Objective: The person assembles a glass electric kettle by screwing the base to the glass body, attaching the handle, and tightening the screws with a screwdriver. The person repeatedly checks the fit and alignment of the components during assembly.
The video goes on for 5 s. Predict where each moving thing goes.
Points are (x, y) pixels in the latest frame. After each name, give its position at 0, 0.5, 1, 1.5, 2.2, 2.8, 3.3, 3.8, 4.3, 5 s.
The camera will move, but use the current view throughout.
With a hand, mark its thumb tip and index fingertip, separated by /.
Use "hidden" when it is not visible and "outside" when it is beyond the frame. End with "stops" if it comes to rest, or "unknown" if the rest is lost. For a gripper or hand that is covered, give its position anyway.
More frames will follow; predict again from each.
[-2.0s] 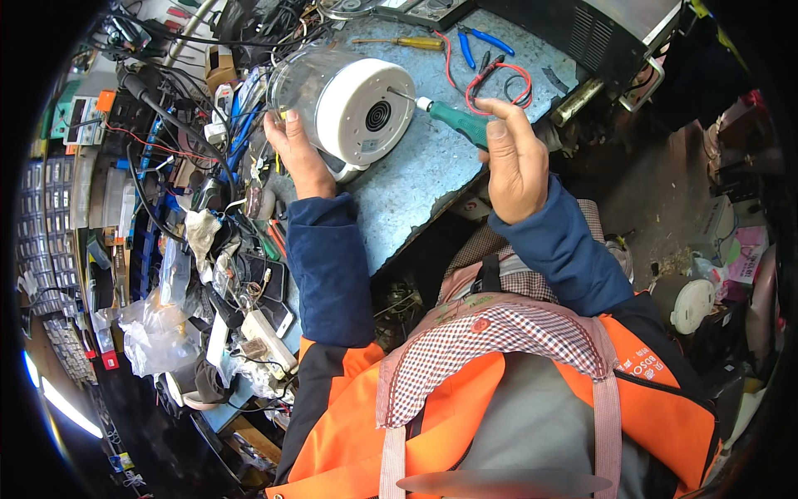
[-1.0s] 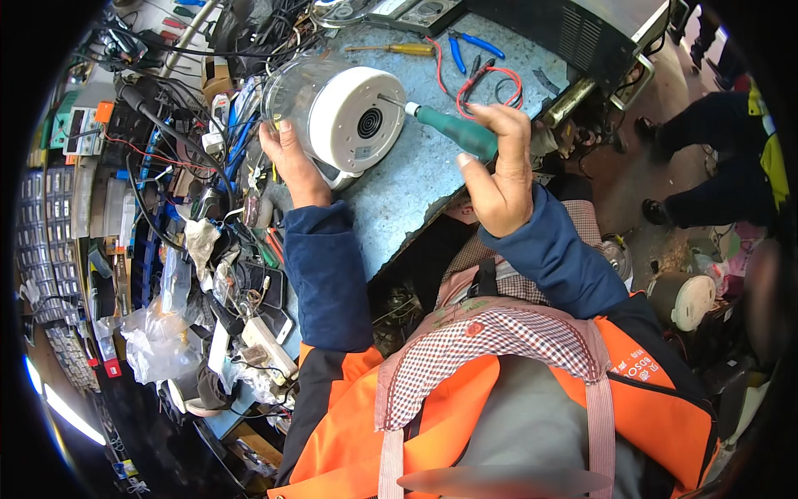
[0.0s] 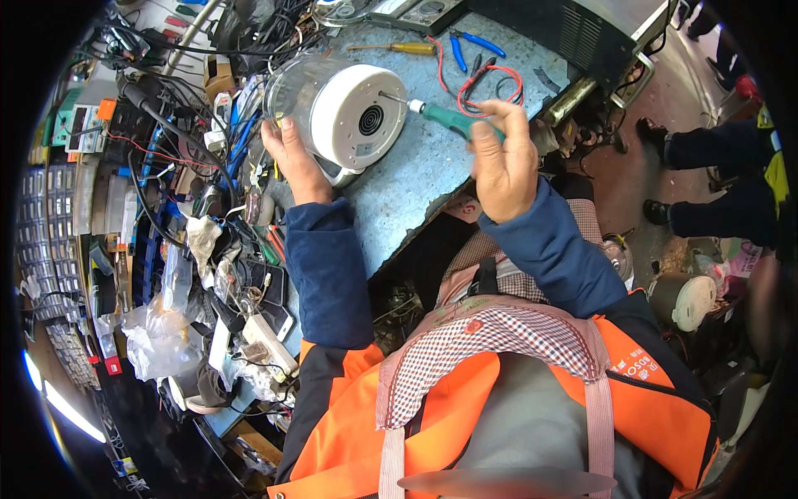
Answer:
green-handled screwdriver: (448, 119) (444, 120) (454, 124) (448, 155) (449, 135) (446, 140) (436, 148) stops
left hand: (281, 120)/(267, 119) (281, 120)/(267, 118) (279, 121)/(268, 118) (314, 146)/(290, 130) (310, 149)/(289, 133) (320, 152)/(304, 134) stops
right hand: (464, 133)/(482, 102) (455, 145)/(458, 120) (474, 158)/(467, 144) (475, 176)/(469, 156) (479, 132)/(468, 132) (464, 156)/(477, 115) (456, 167)/(472, 118) (462, 159)/(474, 111) stops

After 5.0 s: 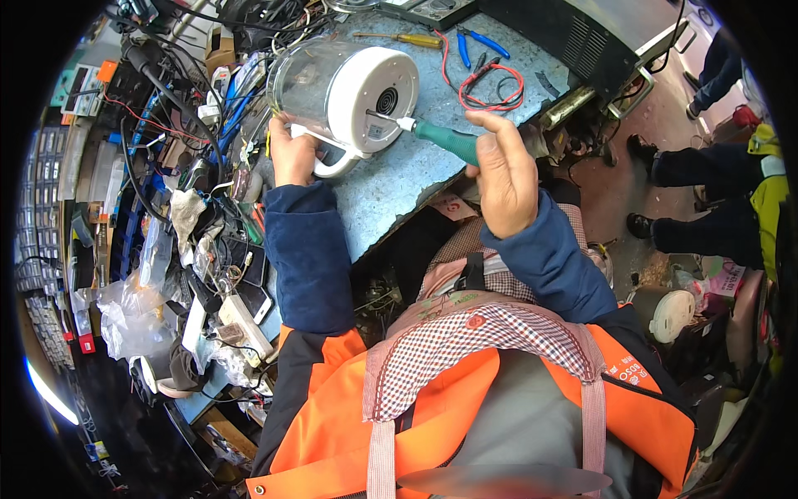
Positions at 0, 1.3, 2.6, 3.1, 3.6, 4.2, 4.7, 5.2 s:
glass electric kettle with white base: (343, 96) (344, 93) (343, 96) (348, 95) (359, 98) (328, 97) (320, 99) (331, 102)
green-handled screwdriver: (439, 136) (444, 135) hidden hidden hidden (426, 86) (464, 109) (440, 151)
left hand: (312, 135)/(299, 116) (311, 136)/(299, 115) (289, 126)/(273, 107) (292, 128)/(270, 105) (294, 128)/(275, 102) (294, 142)/(284, 121) (293, 146)/(283, 124) (300, 150)/(293, 123)
right hand: (465, 152)/(475, 108) (466, 145)/(477, 116) (389, 137)/(404, 63) (403, 149)/(415, 64) (414, 150)/(424, 62) (414, 123)/(416, 103) (473, 126)/(477, 105) (457, 158)/(458, 148)

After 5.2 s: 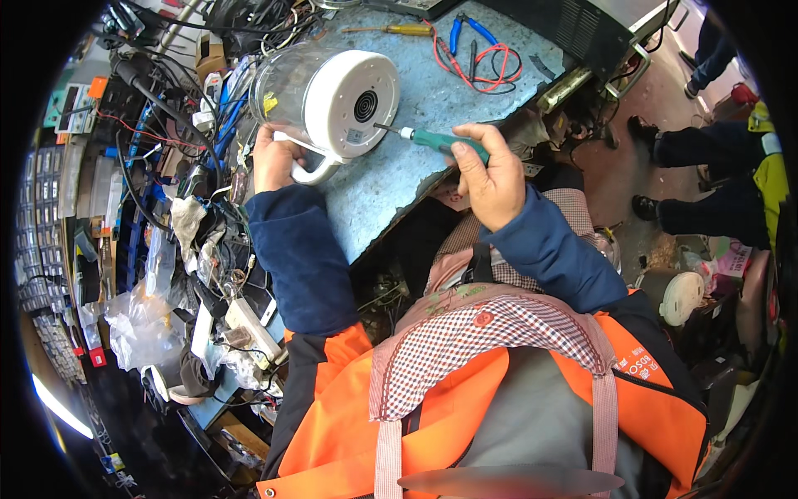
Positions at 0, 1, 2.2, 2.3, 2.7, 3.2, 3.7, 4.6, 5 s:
glass electric kettle with white base: (324, 100) (325, 101) (326, 101) (326, 101) (327, 101) (302, 94) (311, 94) (199, 0) (236, 2)
green-handled screwdriver: (436, 141) (437, 144) (434, 148) (434, 148) (437, 146) (464, 81) (457, 81) (443, 82) (443, 82)
left hand: (296, 150)/(288, 124) (299, 150)/(291, 123) (297, 152)/(290, 123) (297, 151)/(290, 123) (298, 152)/(290, 122) (261, 138)/(237, 120) (262, 139)/(237, 117) unknown
right hand: (454, 146)/(454, 136) (443, 172)/(464, 124) (453, 156)/(464, 124) (452, 156)/(464, 124) (450, 164)/(455, 140) (471, 104)/(475, 82) (363, 120)/(365, 58) (247, 75)/outside (283, 41)/(267, 1)

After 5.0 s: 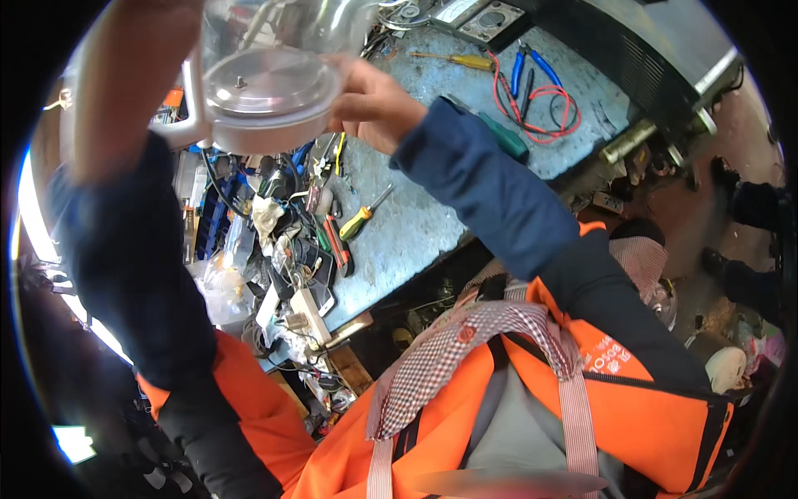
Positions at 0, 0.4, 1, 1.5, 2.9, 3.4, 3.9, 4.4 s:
glass electric kettle with white base: (274, 69) (315, 24) (358, 42) (335, 44) (373, 146) (408, 128) (415, 126) (406, 130)
green-handled screwdriver: (495, 130) (495, 130) (495, 130) (495, 130) hidden hidden (513, 98) (533, 180)
left hand: outside outside outside outside (348, 195)/(328, 159) (379, 166)/(373, 133) (377, 164)/(368, 133) (352, 143)/(316, 121)
right hand: (329, 99)/(318, 42) (335, 76)/(321, 44) (340, 81)/(309, 58) (348, 72)/(313, 70) (418, 78)/(395, 55) (448, 105)/(444, 81) (515, 117)/(524, 96) (539, 201)/(540, 175)

